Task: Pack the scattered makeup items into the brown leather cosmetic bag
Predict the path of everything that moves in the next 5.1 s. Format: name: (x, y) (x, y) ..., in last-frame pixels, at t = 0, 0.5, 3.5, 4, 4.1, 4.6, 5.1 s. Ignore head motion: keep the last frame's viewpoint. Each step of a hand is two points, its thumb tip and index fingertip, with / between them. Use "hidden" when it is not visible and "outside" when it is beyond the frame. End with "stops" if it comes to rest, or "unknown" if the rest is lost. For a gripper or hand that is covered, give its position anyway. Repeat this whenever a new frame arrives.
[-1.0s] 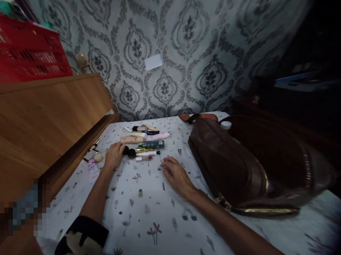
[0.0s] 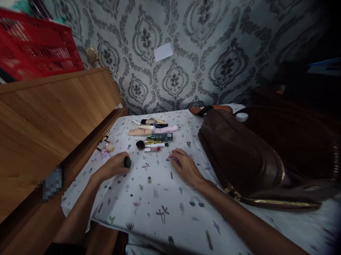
small jar with dark lid: (127, 163) (171, 159) hidden hidden hidden (193, 185) (337, 187)
left hand: (129, 169)/(130, 162) (176, 166)/(174, 155) (270, 200)/(307, 193) (278, 184)/(294, 164) (272, 182)/(290, 164) (271, 168)/(289, 157) (258, 171)/(281, 154)

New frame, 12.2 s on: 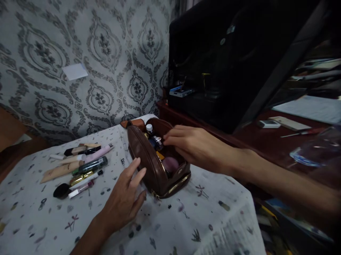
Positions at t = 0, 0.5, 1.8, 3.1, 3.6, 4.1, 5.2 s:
left hand: (141, 187)/(147, 169) (133, 193)/(136, 174) (137, 197)/(143, 182) (134, 174)/(138, 165) (137, 165)/(144, 156) (182, 191)/(167, 180) (180, 186)/(169, 180)
right hand: (171, 146)/(165, 150) (157, 140)/(156, 143) (164, 145)/(162, 146) (166, 147)/(164, 148) (169, 148)/(167, 149) unknown

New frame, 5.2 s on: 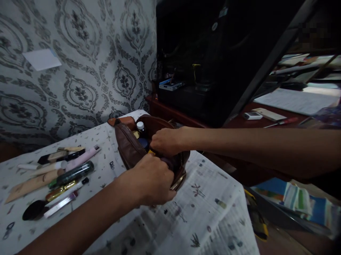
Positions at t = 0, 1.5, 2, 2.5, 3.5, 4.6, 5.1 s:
left hand: (175, 190)/(163, 184) (132, 191)/(142, 170) unknown
right hand: (160, 152)/(159, 151) (199, 203)/(210, 222) unknown

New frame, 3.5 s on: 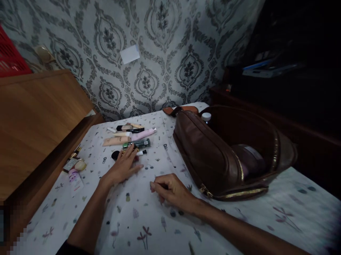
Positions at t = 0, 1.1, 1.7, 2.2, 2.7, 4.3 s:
left hand: (141, 162)/(139, 149) (144, 161)/(144, 155) (141, 157)/(140, 146) (139, 153)/(135, 144) (135, 146)/(133, 141) unknown
right hand: (150, 184)/(156, 197) (153, 186)/(156, 195) (153, 185)/(157, 195) (153, 185)/(156, 196) (155, 187)/(157, 196) (156, 188)/(160, 197)

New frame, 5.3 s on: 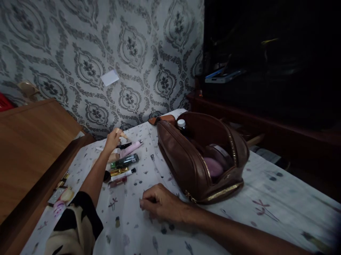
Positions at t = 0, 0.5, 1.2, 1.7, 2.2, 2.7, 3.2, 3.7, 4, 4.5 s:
beige concealer tube with silver cap: hidden (127, 153) (134, 173) (137, 176) (141, 175) stops
pale pink tube: (131, 148) (131, 148) (131, 148) (131, 148) (131, 148) (136, 147) (136, 148) (135, 147) (133, 147) (131, 156)
right hand: (142, 204)/(149, 214) (137, 193)/(137, 182) (140, 188)/(144, 194) (143, 188)/(144, 199) (144, 192)/(145, 199) (144, 191)/(145, 199) (143, 192)/(145, 200) (143, 193)/(146, 200) (141, 194)/(144, 200) (140, 198)/(135, 190)

